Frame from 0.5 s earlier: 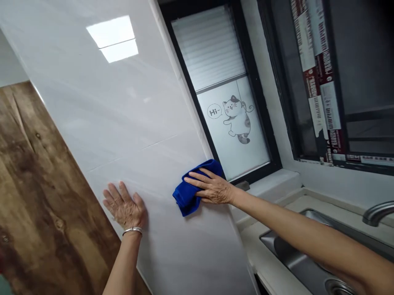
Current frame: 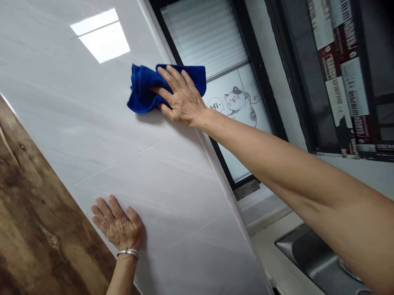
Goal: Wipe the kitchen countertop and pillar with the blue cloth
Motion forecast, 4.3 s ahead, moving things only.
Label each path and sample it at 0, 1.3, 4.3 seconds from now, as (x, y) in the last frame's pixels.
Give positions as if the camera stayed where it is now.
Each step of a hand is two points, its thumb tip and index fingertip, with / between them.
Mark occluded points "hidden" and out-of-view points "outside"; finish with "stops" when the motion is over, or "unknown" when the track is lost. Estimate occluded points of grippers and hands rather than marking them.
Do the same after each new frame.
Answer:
blue cleaning cloth: (160, 87) (151, 92) (12, 58)
right hand: (160, 104)/(155, 90) (152, 110)/(145, 90) (15, 86)/(1, 68)

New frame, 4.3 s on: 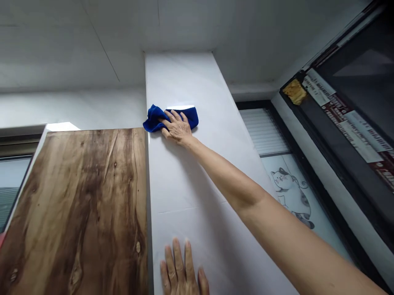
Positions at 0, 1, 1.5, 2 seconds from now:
blue cleaning cloth: (169, 119) outside (275, 249) (263, 197)
left hand: (192, 265)/(186, 244) (204, 263)/(200, 233) (208, 268)/(205, 238) (213, 268)/(204, 237)
right hand: (162, 130)/(159, 121) outside (280, 275)/(269, 268) (268, 219)/(265, 224)

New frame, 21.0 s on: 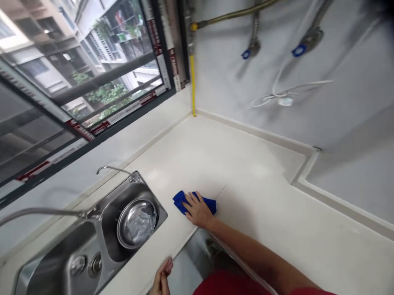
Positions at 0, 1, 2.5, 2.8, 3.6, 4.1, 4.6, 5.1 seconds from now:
blue cleaning cloth: (191, 203) outside (292, 157) (263, 147) (243, 178) (264, 194) (244, 207) (256, 179)
left hand: (167, 264)/(171, 255) (199, 167)/(197, 159) (212, 153)/(204, 147) stops
right hand: (186, 214)/(182, 203) (295, 280)/(311, 279) (282, 145)/(293, 146) (251, 138)/(259, 136) (229, 181)/(229, 171) (273, 198)/(270, 193) (253, 202)/(257, 190) (260, 173)/(272, 167)

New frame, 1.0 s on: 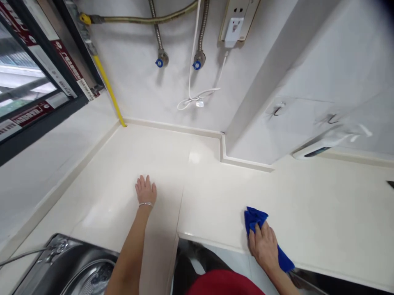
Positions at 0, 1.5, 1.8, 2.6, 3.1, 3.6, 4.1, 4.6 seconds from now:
blue cleaning cloth: (263, 234) (214, 145) (195, 143) (195, 175) (213, 181) (206, 200) (202, 171) (188, 145)
left hand: (153, 184)/(148, 176) (161, 163)/(151, 160) (160, 163)/(151, 160) (158, 162)/(151, 159) (158, 163)/(151, 159) stops
right hand: (250, 232)/(255, 223) (206, 139)/(212, 137) (186, 138)/(190, 135) (186, 183)/(182, 174) (219, 181)/(215, 178) (210, 192)/(208, 181) (203, 165)/(208, 156) (189, 142)/(196, 137)

